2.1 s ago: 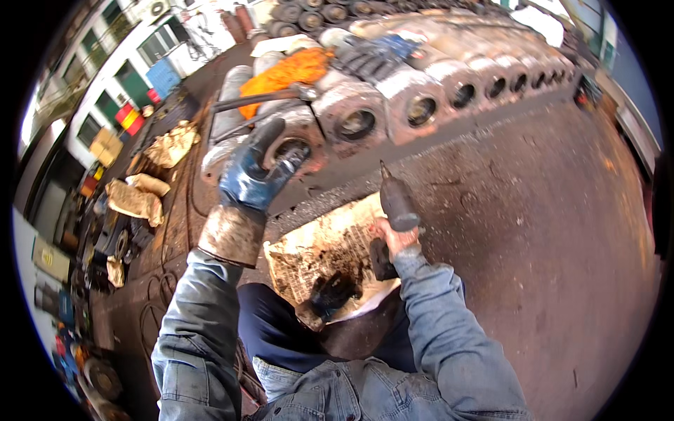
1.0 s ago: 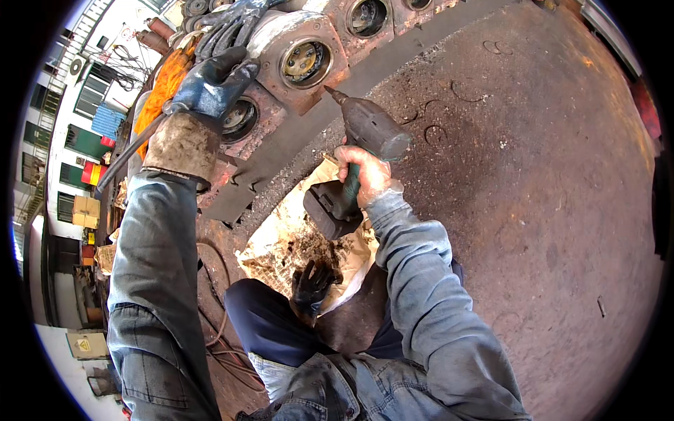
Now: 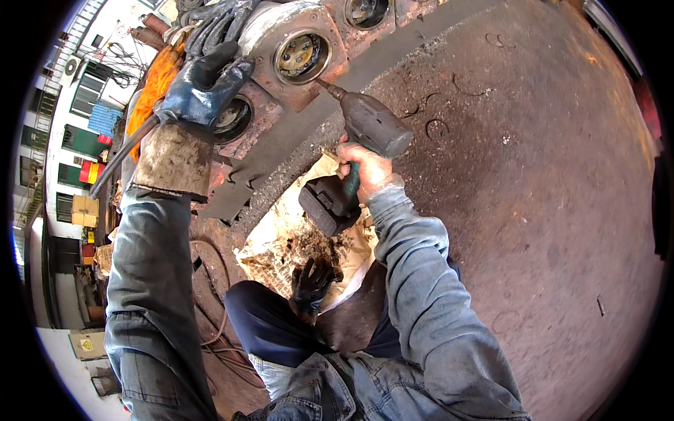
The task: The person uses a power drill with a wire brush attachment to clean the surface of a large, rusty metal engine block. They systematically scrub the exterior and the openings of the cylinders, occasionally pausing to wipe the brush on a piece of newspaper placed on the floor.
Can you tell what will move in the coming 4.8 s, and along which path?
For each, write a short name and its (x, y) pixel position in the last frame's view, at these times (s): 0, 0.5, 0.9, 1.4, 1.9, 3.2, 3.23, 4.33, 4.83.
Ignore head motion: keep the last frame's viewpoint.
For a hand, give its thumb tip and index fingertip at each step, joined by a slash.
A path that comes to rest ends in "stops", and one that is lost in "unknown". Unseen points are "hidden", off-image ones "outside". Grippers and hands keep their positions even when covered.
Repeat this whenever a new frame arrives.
cordless power drill: (363, 147) (362, 149) (387, 132) (364, 129) (383, 116) (401, 113) (402, 114) (457, 121) (437, 124)
metal drill bit attachment: (327, 86) (330, 85) (364, 58) (343, 57) (345, 52) (360, 56) (361, 57) (415, 42) (388, 46)
left hand: (241, 68)/(236, 50) (248, 67)/(239, 49) (257, 69)/(239, 50) (255, 75)/(237, 53) (252, 77)/(232, 53) (338, 87)/(339, 103) (337, 81)/(341, 97) (306, 108)/(339, 105) (283, 186)/(309, 192)
right hand: (340, 149)/(339, 139) (337, 149)/(333, 140) (361, 126)/(357, 114) (336, 130)/(339, 117) (357, 113)/(352, 105) (386, 115)/(373, 106) (386, 116)/(373, 106) (443, 116)/(427, 104) (421, 116)/(409, 102)

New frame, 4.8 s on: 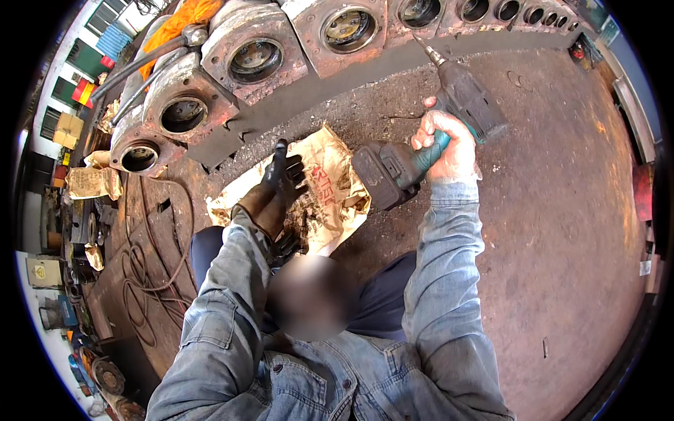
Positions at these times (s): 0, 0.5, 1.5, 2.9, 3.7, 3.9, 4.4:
cordless power drill: (448, 128) (423, 100) (408, 89) (425, 89) (236, 231) (254, 241) (292, 177)
metal drill bit attachment: (429, 49) (409, 27) (392, 22) (397, 18) (180, 215) hidden hidden
left hand: (279, 145)/(301, 158) (260, 100)/(241, 61) (222, 78)/(218, 47) (218, 75)/(213, 50) (187, 216)/(192, 195) (194, 211)/(197, 192) (239, 207)/(238, 189)
right hand: (437, 117)/(428, 102) (406, 89)/(400, 78) (395, 84)/(385, 75) (412, 83)/(400, 71) (229, 253)/(224, 229) (239, 266)/(231, 235) (264, 206)/(267, 183)

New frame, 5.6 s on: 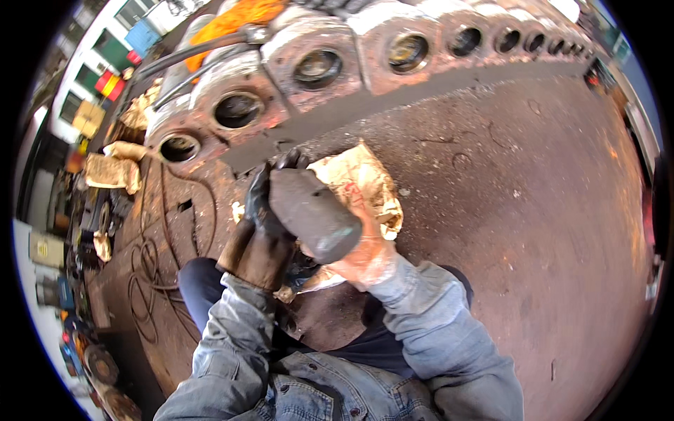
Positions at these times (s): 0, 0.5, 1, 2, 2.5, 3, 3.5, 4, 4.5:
cordless power drill: (318, 218) (319, 215) (309, 217) (353, 155) (359, 153) (347, 155) (324, 148) (319, 155) (340, 161)
metal drill bit attachment: hidden (257, 171) (262, 168) (331, 99) (333, 100) (330, 102) (320, 98) (318, 101) (329, 101)
left hand: (286, 239)/(289, 214) (264, 241)/(274, 209) (263, 171)/(264, 161) (255, 63)/(265, 44) (257, 63)/(267, 45) (255, 67)/(264, 50) stops
right hand: (333, 205)/(306, 200) (307, 232)/(291, 199) (331, 190)/(308, 189) (330, 155)/(333, 147) (337, 155)/(340, 146) (329, 157)/(335, 127) (304, 151)/(314, 137) (318, 156)/(323, 145) (316, 159)/(319, 152)

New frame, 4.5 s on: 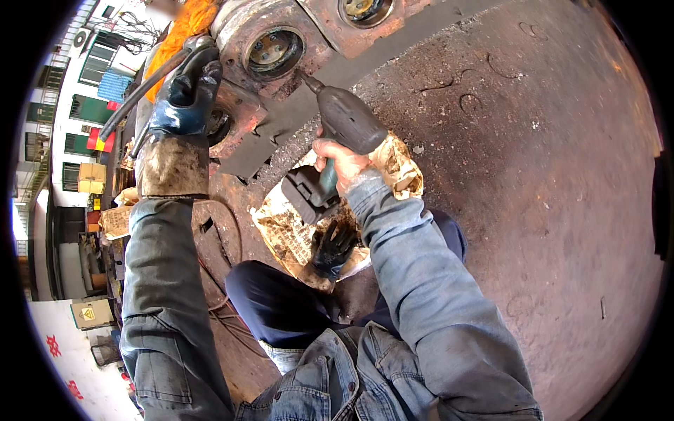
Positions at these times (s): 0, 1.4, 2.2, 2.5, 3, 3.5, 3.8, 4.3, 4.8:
cordless power drill: (341, 139) (357, 117) (366, 116) (360, 113) (377, 88) (350, 97) (339, 101) (376, 64) (358, 88)
metal drill bit attachment: (309, 80) (325, 50) (332, 49) (327, 50) (323, 24) (301, 28) (305, 33) (315, 15) (308, 27)
right hand: (314, 145)/(316, 136) (329, 122)/(335, 110) (342, 116)/(335, 108) (332, 121)/(337, 112) (346, 101)/(346, 83) (317, 108)/(315, 91) (311, 120)/(317, 109) (345, 85)/(348, 65) (325, 102)/(331, 91)

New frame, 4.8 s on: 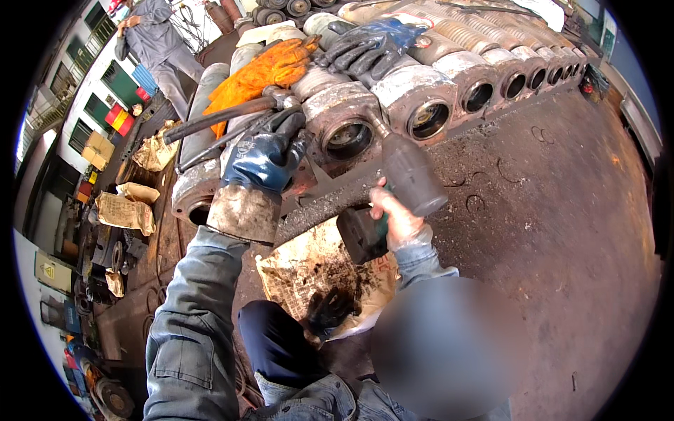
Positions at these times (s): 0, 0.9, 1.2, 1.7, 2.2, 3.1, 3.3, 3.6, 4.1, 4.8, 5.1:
cordless power drill: (402, 187) (396, 192) (402, 171) (422, 166) (423, 202) (389, 236) (399, 258) (411, 259) (417, 254) (411, 237) (404, 260)
metal drill bit attachment: (378, 124) (378, 124) (369, 117) (376, 112) (383, 166) (367, 204) (375, 229) (382, 231) (395, 225) (390, 205) (368, 236)
right hand: (376, 192)/(381, 183) (377, 189)/(372, 180) (373, 182)/(384, 169) (393, 182)/(399, 170) (404, 213)/(405, 204) (377, 245)/(376, 227) (395, 260)/(384, 244) (403, 262)/(394, 246) (406, 267)/(407, 257) (398, 248)/(401, 245) (399, 268)/(395, 258)

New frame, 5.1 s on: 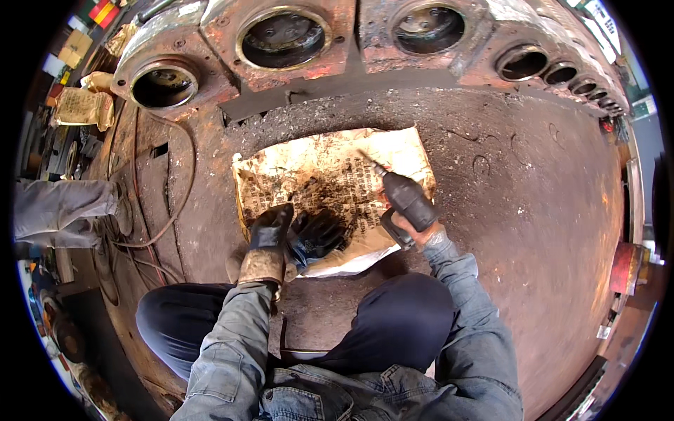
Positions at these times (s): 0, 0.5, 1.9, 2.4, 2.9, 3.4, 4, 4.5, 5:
cordless power drill: (406, 205) (382, 249) (387, 248) (391, 249) (393, 244) (401, 240) (403, 235) (397, 246) (396, 244)
metal drill bit attachment: (374, 164) (350, 223) hidden (383, 201) stops
left hand: (280, 208)/(288, 209) (340, 203)/(346, 207) (355, 197)/(350, 196) (343, 206)/(337, 204) (304, 237)/(289, 227) (294, 223)/(314, 216) (340, 251)/(336, 226) (355, 249)/(345, 231) (350, 250)/(341, 241)
right hand: (400, 213)/(396, 200) (385, 253)/(377, 240) (394, 235)/(384, 225) (396, 235)/(386, 227) (404, 236)/(393, 228) (417, 236)/(406, 233) (421, 235)/(406, 229) (413, 235)/(396, 225) (414, 240)/(397, 225)

